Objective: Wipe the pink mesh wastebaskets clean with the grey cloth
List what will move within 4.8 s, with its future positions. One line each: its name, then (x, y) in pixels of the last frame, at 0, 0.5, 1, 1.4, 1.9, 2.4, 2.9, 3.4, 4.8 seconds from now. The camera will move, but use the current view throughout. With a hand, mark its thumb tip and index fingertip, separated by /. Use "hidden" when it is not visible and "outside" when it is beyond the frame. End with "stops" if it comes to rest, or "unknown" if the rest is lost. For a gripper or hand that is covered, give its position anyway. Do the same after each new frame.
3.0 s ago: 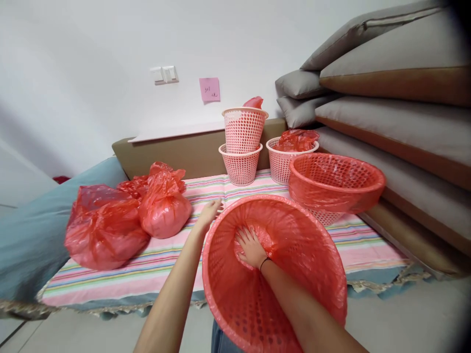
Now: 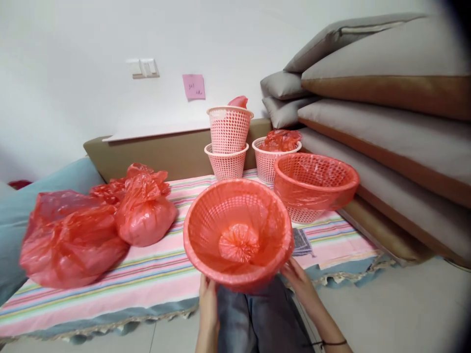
pink mesh wastebasket with red liner: (238, 235) (235, 227) (234, 195) (242, 191) stops
right hand: (281, 263)/(278, 249) (258, 270)/(260, 248) (254, 235)/(257, 219) (253, 230)/(256, 216) (251, 236)/(254, 226) (252, 236)/(253, 226) stops

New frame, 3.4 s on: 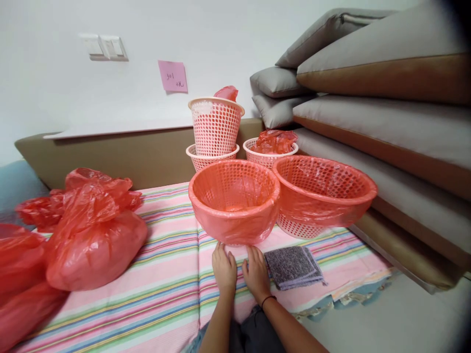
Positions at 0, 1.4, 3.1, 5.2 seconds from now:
large filled red plastic bag: (26, 287) (26, 287) (26, 287) outside
left hand: (227, 252)/(225, 242) (225, 254)/(228, 244) (201, 163)/(199, 156) outside

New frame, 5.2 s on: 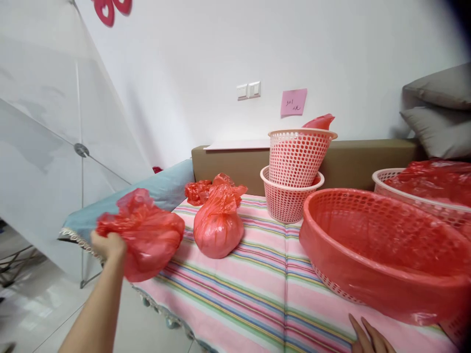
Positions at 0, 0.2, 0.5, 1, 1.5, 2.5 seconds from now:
large filled red plastic bag: (144, 238) (101, 245) (24, 258) (158, 234) stops
small knotted red plastic bag: (219, 225) (219, 225) (219, 225) (219, 225) (226, 225) (256, 247)

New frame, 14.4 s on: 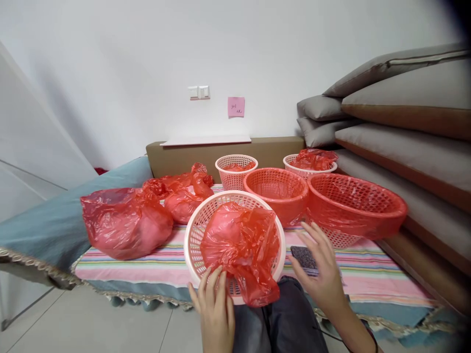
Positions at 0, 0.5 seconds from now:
right hand: (294, 252)/(293, 232) (249, 242)/(245, 250)

